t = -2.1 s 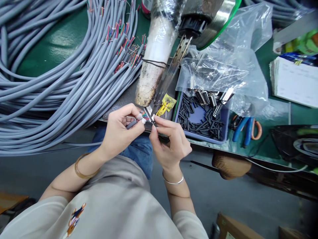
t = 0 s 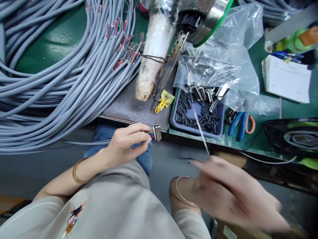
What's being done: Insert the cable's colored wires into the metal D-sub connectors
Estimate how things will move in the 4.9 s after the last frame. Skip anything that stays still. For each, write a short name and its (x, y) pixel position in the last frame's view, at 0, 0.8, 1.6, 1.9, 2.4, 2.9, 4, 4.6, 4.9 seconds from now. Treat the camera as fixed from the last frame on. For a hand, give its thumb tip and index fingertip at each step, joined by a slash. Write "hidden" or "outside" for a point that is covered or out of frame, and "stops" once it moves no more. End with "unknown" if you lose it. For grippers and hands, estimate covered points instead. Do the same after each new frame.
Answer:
grey cable with wired D-sub connector: (156, 133) (158, 141) (150, 205) (153, 144) (146, 123) (147, 124) (145, 130) (148, 116) (149, 110)
thin silver solder wire: (200, 129) (172, 118) hidden hidden (169, 113) (164, 115) (160, 114) (164, 107) (166, 103)
left hand: (147, 138)/(149, 144) (146, 152)/(151, 158) (135, 209)/(128, 219) (151, 152)/(148, 156) (145, 132)/(142, 132) (147, 134)/(144, 135) (146, 146)/(143, 144) (151, 125)/(139, 124) (149, 116)/(141, 117)
right hand: (187, 160)/(177, 147) (156, 142)/(155, 136) (199, 123)/(196, 127) (191, 103)/(190, 104) (161, 134)/(157, 136) (155, 131)/(150, 133) (153, 131)/(147, 125) (156, 127)/(159, 129) (156, 122)/(159, 128)

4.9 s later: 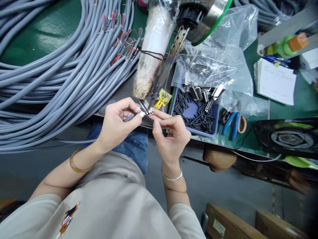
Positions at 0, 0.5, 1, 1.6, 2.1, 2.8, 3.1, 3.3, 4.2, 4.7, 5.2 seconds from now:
grey cable with wired D-sub connector: (146, 108) (147, 106) (147, 108) (147, 108) (147, 107) (146, 118) (144, 154) hidden hidden hidden hidden
grey cable with colored wire ends: hidden hidden hidden hidden hidden hidden hidden hidden (131, 131) (142, 133) (141, 133)
thin silver solder wire: (163, 102) hidden hidden hidden hidden (166, 110) (200, 117) (206, 128) (166, 115) (167, 109) (168, 110)
left hand: (147, 114)/(139, 115) (149, 112)/(139, 114) (147, 114)/(139, 115) (148, 117)/(139, 116) (147, 115)/(139, 115) (148, 128)/(141, 130) (136, 159)/(139, 161) (136, 150)/(136, 151) (139, 141)/(133, 132) (150, 143)/(142, 133) (146, 139)/(140, 135)
right hand: (153, 121)/(157, 127) (153, 118)/(154, 123) (151, 118)/(151, 122) (151, 117)/(152, 124) (149, 114)/(151, 118) (149, 126)/(149, 131) (168, 134)/(171, 130) (161, 133)/(166, 127) (155, 131)/(151, 133) (160, 128)/(155, 120) (159, 126)/(153, 121)

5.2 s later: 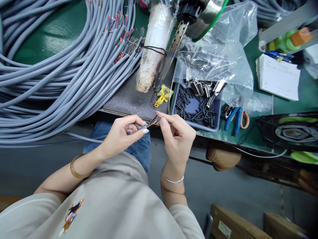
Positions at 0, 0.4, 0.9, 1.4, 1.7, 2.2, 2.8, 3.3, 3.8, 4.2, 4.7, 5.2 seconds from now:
grey cable with colored wire ends: (144, 126) (143, 125) (141, 123) (140, 123) (141, 124) (141, 125) (139, 123) (139, 124) stops
thin silver solder wire: (170, 103) (164, 106) (161, 105) (161, 105) (162, 104) (161, 106) (163, 112) (162, 112) (163, 114) (162, 106) stops
left hand: (149, 132)/(143, 129) (147, 131)/(143, 129) (145, 129)/(140, 126) (145, 128)/(139, 126) (146, 128)/(142, 127) (145, 128)/(145, 129) (145, 126)/(141, 123) (145, 129)/(141, 123) (146, 133)/(140, 124) (148, 132)/(139, 125) (147, 131)/(141, 127) (146, 131)/(142, 128)
right hand: (161, 119)/(156, 114) (152, 123)/(152, 126) (150, 122)/(150, 124) (148, 122)/(149, 124) (148, 122)/(148, 124) (149, 123)/(150, 125) (141, 134)/(138, 132) (144, 132)/(142, 131) (142, 134)/(140, 133) (148, 123)/(147, 124) stops

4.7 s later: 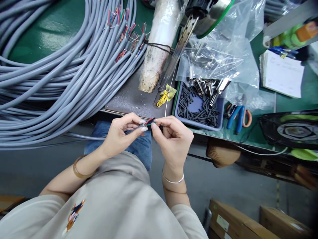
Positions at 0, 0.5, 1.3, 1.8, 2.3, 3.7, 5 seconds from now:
left hand: (151, 132)/(144, 128) (150, 132)/(145, 128) (151, 124)/(141, 128) (145, 126)/(139, 130) (148, 126)/(137, 136) (148, 126)/(145, 131) (155, 129)/(143, 128)
right hand: (153, 123)/(151, 125) (153, 124)/(151, 125) (147, 125)/(147, 129) (147, 124)/(145, 127) (146, 126)/(144, 127) (163, 125)/(158, 128) (152, 127)/(149, 132)

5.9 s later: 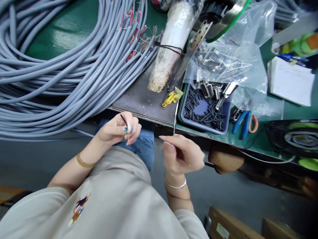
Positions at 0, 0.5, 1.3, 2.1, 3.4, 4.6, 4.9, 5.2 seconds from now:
grey cable with colored wire ends: (126, 126) (129, 130) (146, 128) (143, 146) (155, 128) (153, 113) (154, 108) (155, 110)
metal D-sub connector: hidden hidden hidden hidden (163, 127) (163, 112) (166, 107) (168, 112)
thin silver solder wire: (175, 121) (177, 117) (179, 111) hidden hidden hidden hidden hidden
left hand: (134, 131)/(125, 133) (133, 129)/(125, 129) (154, 133)/(144, 131) (148, 147)/(141, 150) (163, 131)/(157, 131) (161, 115)/(152, 118) (161, 109)/(154, 113) (164, 113)/(155, 116)

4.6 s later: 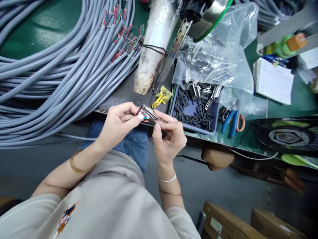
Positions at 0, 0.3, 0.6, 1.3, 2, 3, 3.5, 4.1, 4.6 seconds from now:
grey cable with colored wire ends: (139, 116) (140, 110) (141, 113) (143, 136) (141, 124) (140, 110) stops
metal D-sub connector: (150, 114) (152, 109) (155, 114) (149, 135) (154, 127) (152, 110) stops
left hand: (147, 117)/(138, 121) (147, 111)/(139, 115) (149, 116)/(141, 119) (151, 143)/(142, 141) (148, 130)/(142, 132) (149, 112)/(142, 115) stops
right hand: (155, 125)/(156, 129) (156, 121)/(158, 125) (159, 123)/(163, 126) (148, 133)/(154, 138) (162, 129)/(165, 133) (156, 118)/(157, 123) (154, 120)/(154, 126) (153, 119)/(155, 123) (150, 119)/(151, 123)

